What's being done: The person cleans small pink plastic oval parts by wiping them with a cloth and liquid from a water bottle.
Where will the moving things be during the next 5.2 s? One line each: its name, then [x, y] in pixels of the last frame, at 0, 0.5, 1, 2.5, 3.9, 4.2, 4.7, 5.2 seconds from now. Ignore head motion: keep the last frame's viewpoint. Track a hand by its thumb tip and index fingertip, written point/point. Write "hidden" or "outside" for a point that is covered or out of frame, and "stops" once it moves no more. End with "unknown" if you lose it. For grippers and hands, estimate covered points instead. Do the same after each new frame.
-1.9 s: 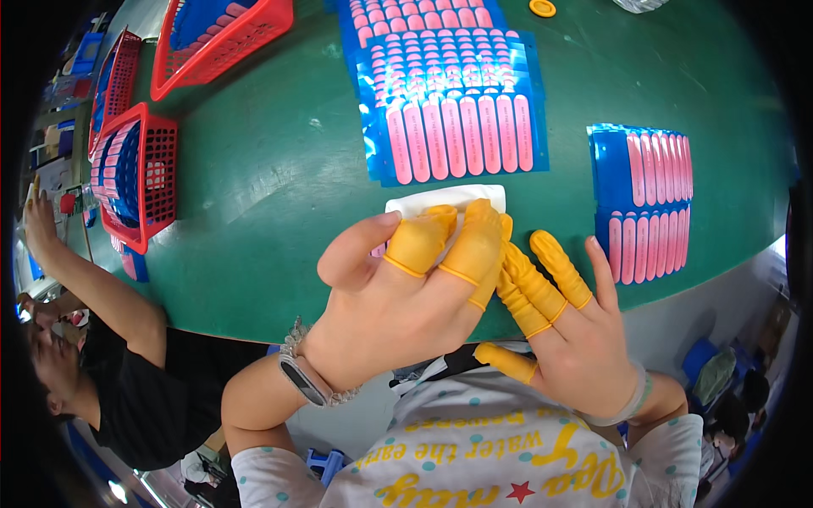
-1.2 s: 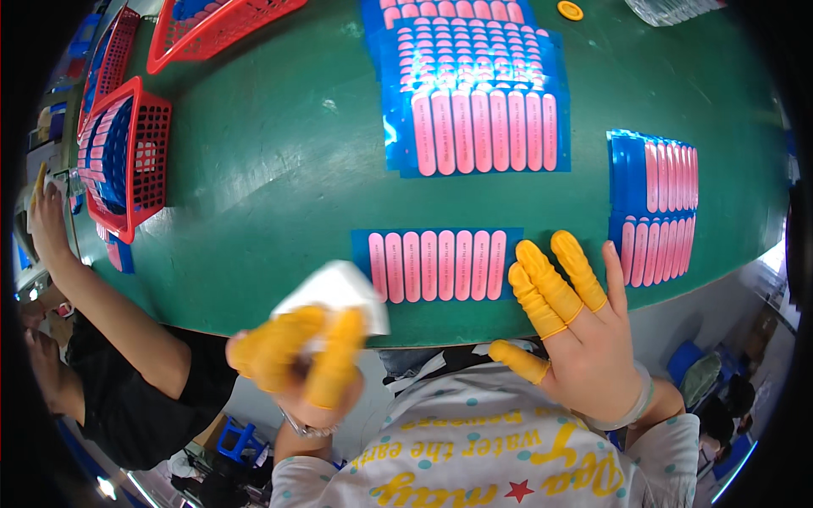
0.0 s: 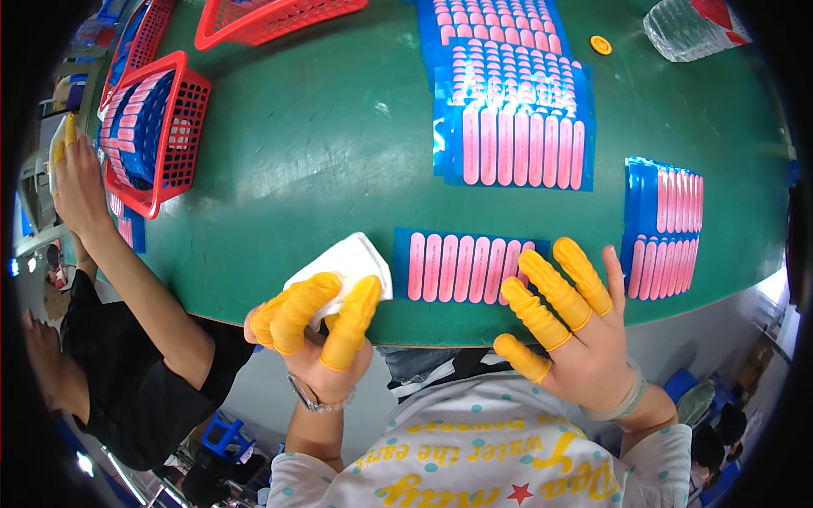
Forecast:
white cloth: [346, 272] [388, 243] [303, 247] [284, 245] [297, 250] [322, 259] [436, 261] [435, 291]
blue sheet of pink ovals: [471, 269] [472, 268] [463, 265] [653, 270] [664, 264] stops
blue sheet of pink ovals: [522, 150] [522, 150] [522, 150] [522, 150] [522, 150] [514, 205] [500, 257] [488, 260]
left hand: [339, 302]/[359, 284] [394, 300]/[422, 281] [293, 283]/[285, 258] [272, 279]/[264, 257] [287, 281]/[285, 262] [311, 290]/[312, 272] [443, 320]/[465, 283] [439, 342]/[460, 310]
right hand: [506, 341]/[511, 287] [481, 349]/[483, 289] [481, 340]/[479, 284] [692, 302]/[692, 292] [555, 337]/[607, 251] [483, 333]/[518, 223] [489, 355]/[512, 275] [486, 356]/[510, 278]

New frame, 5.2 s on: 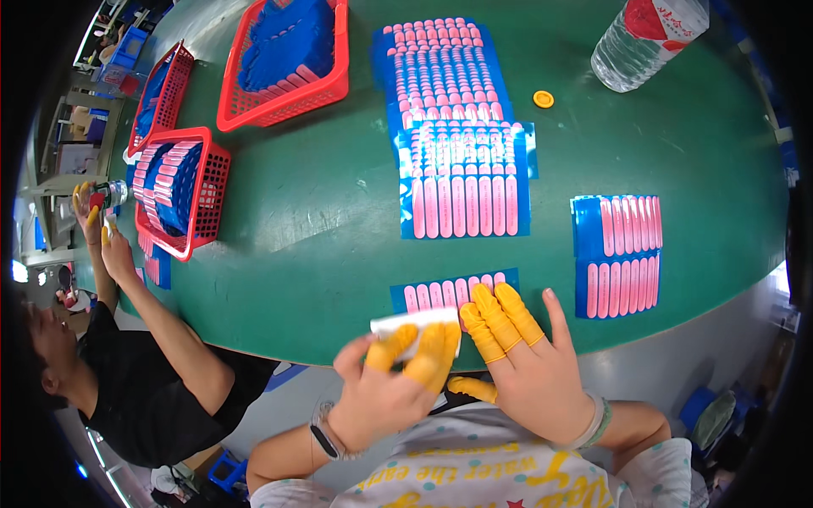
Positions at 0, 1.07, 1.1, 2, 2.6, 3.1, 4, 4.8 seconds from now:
white cloth: [415, 326] [404, 344] [406, 350] [379, 281] [364, 295] [374, 336] [403, 292] [421, 330]
left hand: [421, 369]/[437, 341] [408, 377]/[425, 350] [410, 383]/[428, 356] [396, 330]/[411, 296] [384, 342]/[399, 309] [397, 378]/[414, 353] [428, 348]/[441, 316] [438, 379]/[456, 351]

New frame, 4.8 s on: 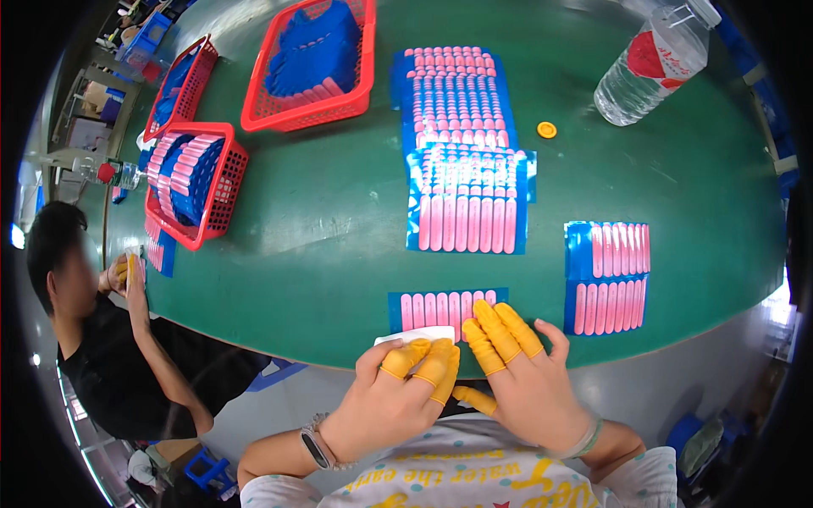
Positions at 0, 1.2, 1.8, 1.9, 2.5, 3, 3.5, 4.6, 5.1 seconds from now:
white cloth: [417, 338] [449, 315] [448, 334] [453, 334] [466, 333] [475, 318] [347, 328] [337, 306] [365, 309]
blue sheet of pink ovals: [447, 312] [446, 302] [444, 313] [449, 313] [456, 308] [445, 311] [451, 314] [611, 314] [609, 310]
left hand: [429, 385]/[448, 360] [449, 364]/[468, 340] [450, 383]/[468, 355] [452, 386]/[471, 357] [461, 388]/[479, 361] [476, 378]/[488, 354] [352, 353]/[358, 349] [325, 329]/[329, 316] [353, 332]/[352, 319]
right hand: [465, 390]/[477, 329] [480, 382]/[498, 326] [479, 383]/[498, 327] [483, 383]/[504, 324] [492, 380]/[513, 320] [502, 376]/[514, 329] [506, 382]/[513, 323] [650, 353]/[641, 338] [656, 341]/[637, 333]

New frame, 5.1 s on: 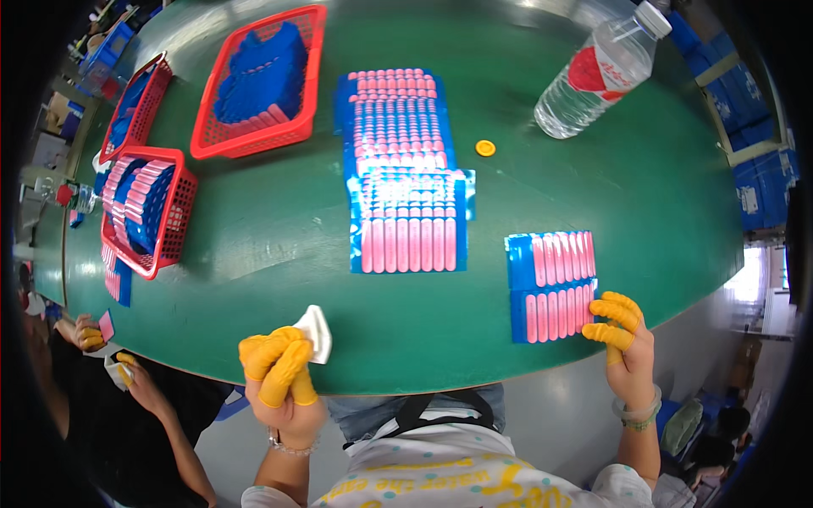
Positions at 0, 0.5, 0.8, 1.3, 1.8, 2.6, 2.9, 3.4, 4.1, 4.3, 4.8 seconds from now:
white cloth: [314, 334] [414, 359] [405, 352] [370, 318] [323, 283] [322, 262] [329, 264] [280, 251] [261, 213] [263, 270] [302, 288]
clear water bottle with red label: [597, 76] [597, 76] [597, 76] [597, 76] [584, 65] [473, 135] [476, 129] [474, 161] [516, 79] [582, 62] [575, 55]
left hand: [304, 357]/[303, 345] [387, 373]/[370, 356] [389, 385]/[385, 355] [364, 351]/[364, 318] [343, 326]/[309, 270] [353, 320]/[290, 243] [359, 317]/[301, 249] [323, 303]/[254, 230] [269, 268]/[205, 192] [264, 307]/[234, 269] [299, 318]/[294, 309]
right hand: [609, 337]/[588, 333] [447, 402]/[446, 295] [406, 361]/[385, 330] [630, 125]/[652, 95] [559, 63]/[581, 42] [481, 157]/[454, 72] [487, 139]/[442, 69] [488, 163]/[438, 111] [473, 157]/[498, 60] [553, 68]/[560, 38] [554, 49]/[564, 30]

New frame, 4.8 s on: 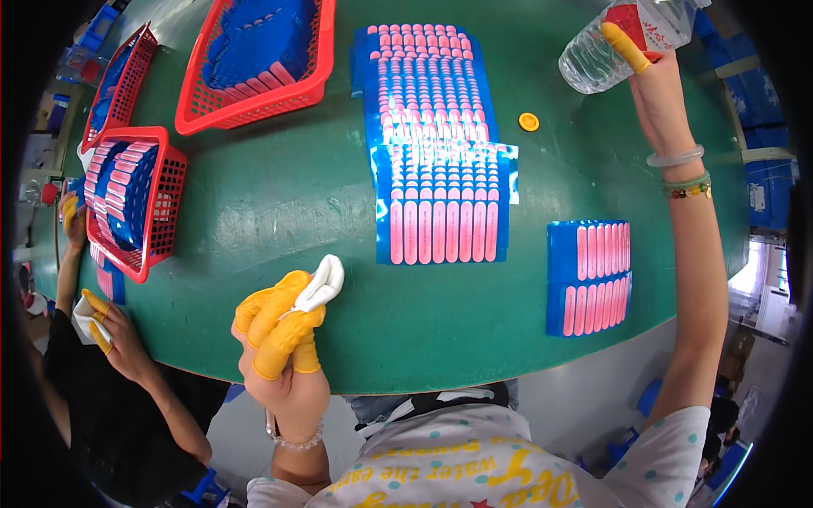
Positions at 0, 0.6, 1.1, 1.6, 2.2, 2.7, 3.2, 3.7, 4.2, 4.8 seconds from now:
white cloth: [320, 283] [339, 304] [326, 318] [359, 300] [331, 326] [375, 387] [376, 369] [373, 360] [364, 352] [357, 390]
blue sheet of pink ovals: [443, 231] [443, 231] [443, 231] [443, 292] [409, 333] [408, 354] [406, 346] [420, 346] [422, 348] [401, 357]
overlapping stack of blue sheets with pink ovals: [433, 124] [433, 124] [433, 124] [413, 156] [430, 220] stops
left hand: [318, 317]/[313, 310] [333, 340]/[331, 332] [323, 348]/[320, 344] [334, 346]/[351, 326] [329, 364]/[344, 350] [377, 417]/[390, 414] [381, 410]/[393, 404] [386, 411]/[402, 399] [373, 402]/[401, 381] [362, 422]/[384, 407]
right hand: [612, 28]/[620, 9] [373, 89]/[403, 13] [375, 127]/[421, 40] [440, 332]/[441, 240] [431, 418]/[438, 349] [442, 417]/[440, 369] [442, 415]/[438, 367] [442, 405]/[432, 366] stops

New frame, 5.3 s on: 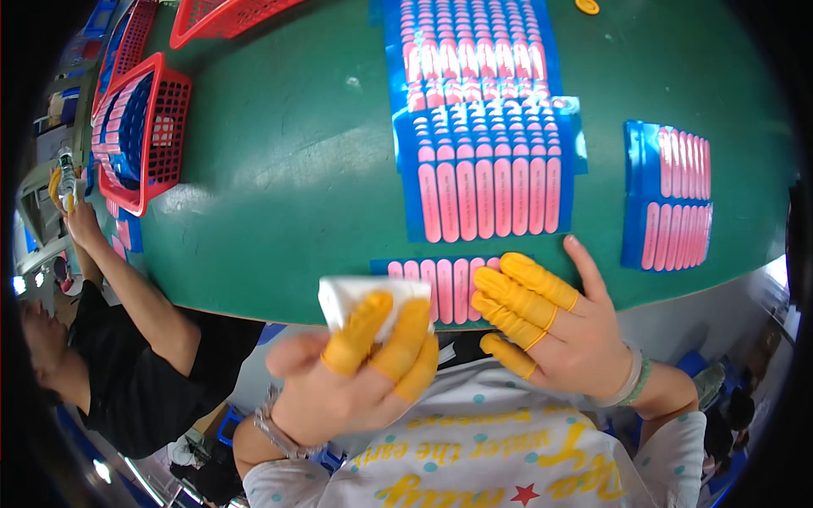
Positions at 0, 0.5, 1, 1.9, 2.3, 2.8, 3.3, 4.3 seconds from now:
white cloth: [375, 305] [362, 284] [352, 304] [379, 310] [420, 310] [431, 287] [437, 235] [504, 264]
blue sheet of pink ovals: [447, 286] [451, 290] [456, 285] [455, 279] [451, 272] [451, 264] [504, 262] [444, 245]
left hand: [388, 354]/[411, 346] [388, 338]/[404, 330] [379, 356]/[395, 348] [397, 367]/[417, 354] [441, 360]/[463, 350] [452, 354]/[481, 343] [465, 332]/[491, 306] [490, 328]/[507, 309]
right hand: [498, 338]/[485, 302] [498, 339]/[489, 298] [499, 340]/[490, 299] [514, 343]/[502, 303] [516, 336]/[512, 304] [517, 334]/[508, 300] [527, 329]/[527, 293] [527, 330]/[533, 282]

